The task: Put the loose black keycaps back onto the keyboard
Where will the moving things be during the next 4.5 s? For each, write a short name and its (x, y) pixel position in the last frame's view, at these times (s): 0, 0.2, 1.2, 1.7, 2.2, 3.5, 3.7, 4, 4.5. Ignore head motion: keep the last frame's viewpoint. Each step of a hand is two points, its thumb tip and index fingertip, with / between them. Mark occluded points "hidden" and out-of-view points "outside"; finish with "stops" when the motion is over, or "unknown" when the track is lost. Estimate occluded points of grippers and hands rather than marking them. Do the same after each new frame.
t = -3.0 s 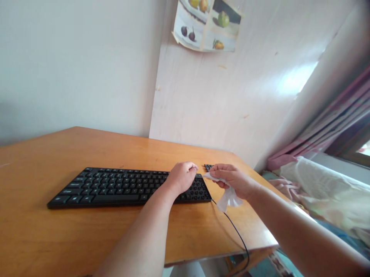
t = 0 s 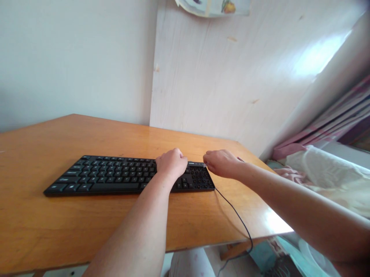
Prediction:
white cleaning wipe: (205, 165) (207, 169) (239, 179) (245, 185) (230, 179) (209, 158) (213, 156) (202, 162) (192, 164)
left hand: (182, 159)/(182, 160) (182, 159)/(183, 161) (182, 160)/(183, 161) (181, 159)/(183, 160) (206, 154)/(206, 167) (201, 152)/(199, 161) (193, 147)/(191, 157) (182, 143)/(181, 153) (182, 144)/(180, 152)
right hand: (208, 163)/(208, 165) (211, 168)/(209, 169) (215, 175)/(214, 177) (217, 180)/(215, 181) (209, 160)/(208, 162) (204, 163)/(202, 153) (208, 158)/(204, 158) (203, 163)/(200, 164) (194, 165)/(194, 165)

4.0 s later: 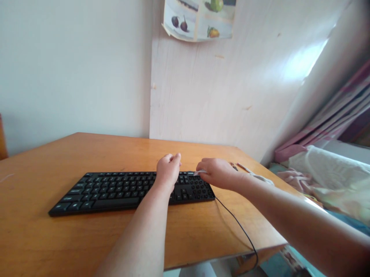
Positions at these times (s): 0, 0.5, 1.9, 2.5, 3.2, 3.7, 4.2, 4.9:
white cleaning wipe: (201, 172) (191, 174) (205, 178) (226, 191) (254, 183) (246, 182) (244, 186) (247, 186)
left hand: (180, 154)/(180, 164) (180, 156)/(179, 163) (183, 157)/(183, 163) (200, 159)/(201, 167) (184, 154)/(180, 160) (176, 151)/(173, 157) (167, 147)/(165, 152) (167, 139)/(168, 149)
right hand: (201, 173)/(199, 174) (194, 175)/(193, 175) (202, 182)/(199, 183) (205, 168)/(206, 170) (237, 157)/(235, 163) (237, 162)/(234, 158) (234, 166)/(231, 164) (232, 164)/(230, 163)

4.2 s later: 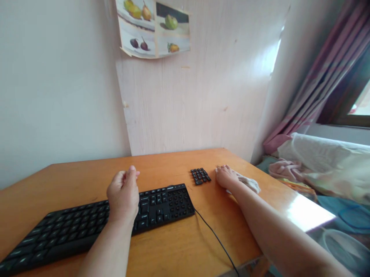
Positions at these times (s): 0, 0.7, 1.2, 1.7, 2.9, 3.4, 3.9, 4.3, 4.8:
black keycap: (192, 171) (192, 171) (192, 171) (192, 171) hidden (181, 173) (172, 191) (171, 193) (170, 193)
left hand: (134, 169)/(136, 173) (132, 161)/(136, 171) (158, 171)/(154, 179) (156, 169)/(153, 178) (156, 169)/(154, 178) (158, 173)/(156, 180) (161, 180)/(159, 186) (161, 183)/(160, 189) (157, 186)/(160, 190)
right hand: (218, 171)/(217, 169) (215, 169)/(214, 168) (202, 166)/(201, 167) (194, 170)/(192, 170) unknown

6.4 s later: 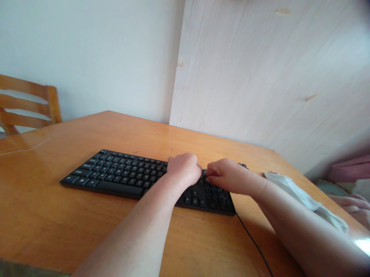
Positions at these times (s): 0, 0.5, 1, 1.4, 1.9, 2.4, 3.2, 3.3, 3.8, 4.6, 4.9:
left hand: (196, 166)/(195, 169) (196, 166)/(195, 169) (196, 166)/(195, 169) (200, 169)/(196, 170) (204, 175)/(198, 170) (203, 171)/(199, 170) (205, 171)/(199, 170) (205, 170)/(199, 170) (203, 168)/(198, 169) stops
right hand: (211, 178)/(211, 181) (209, 178)/(212, 181) (209, 178)/(210, 181) (220, 180)/(213, 186) (222, 182)/(212, 190) (223, 179)/(215, 187) (227, 172)/(219, 176) (232, 167)/(225, 169) (244, 162)/(238, 161) (235, 163)/(234, 162) (234, 162)/(233, 161)

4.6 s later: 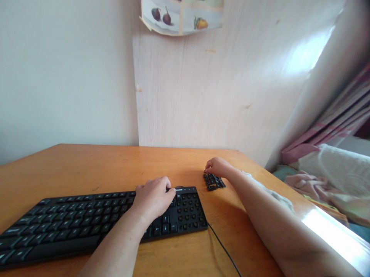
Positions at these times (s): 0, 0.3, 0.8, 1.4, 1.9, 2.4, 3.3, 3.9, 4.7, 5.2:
black keycap: (206, 172) (205, 171) (204, 170) (186, 194) (184, 195) stops
right hand: (207, 172)/(207, 171) (206, 171)/(206, 170) (205, 170)/(205, 170) (189, 194)/(187, 195) (188, 196)/(187, 197) (189, 196)/(188, 197) (190, 196)/(189, 197) (190, 196)/(189, 197) (188, 197)/(189, 197) (186, 195)/(189, 198)

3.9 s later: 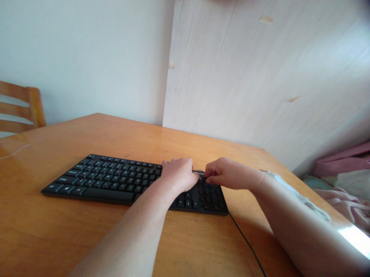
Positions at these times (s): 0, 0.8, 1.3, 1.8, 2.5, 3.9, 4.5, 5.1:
left hand: (197, 173)/(192, 171) (198, 175)/(191, 171) (199, 176)/(192, 171) (200, 175)/(192, 172) (198, 176)/(191, 172) (200, 172)/(191, 173) (196, 164)/(191, 168) (197, 165)/(192, 168)
right hand: (211, 180)/(210, 181) (209, 181)/(209, 182) (208, 178)/(210, 183) (217, 183)/(211, 189) (217, 181)/(213, 188) (218, 172)/(217, 181) (240, 149)/(238, 155) (239, 163)/(234, 163)

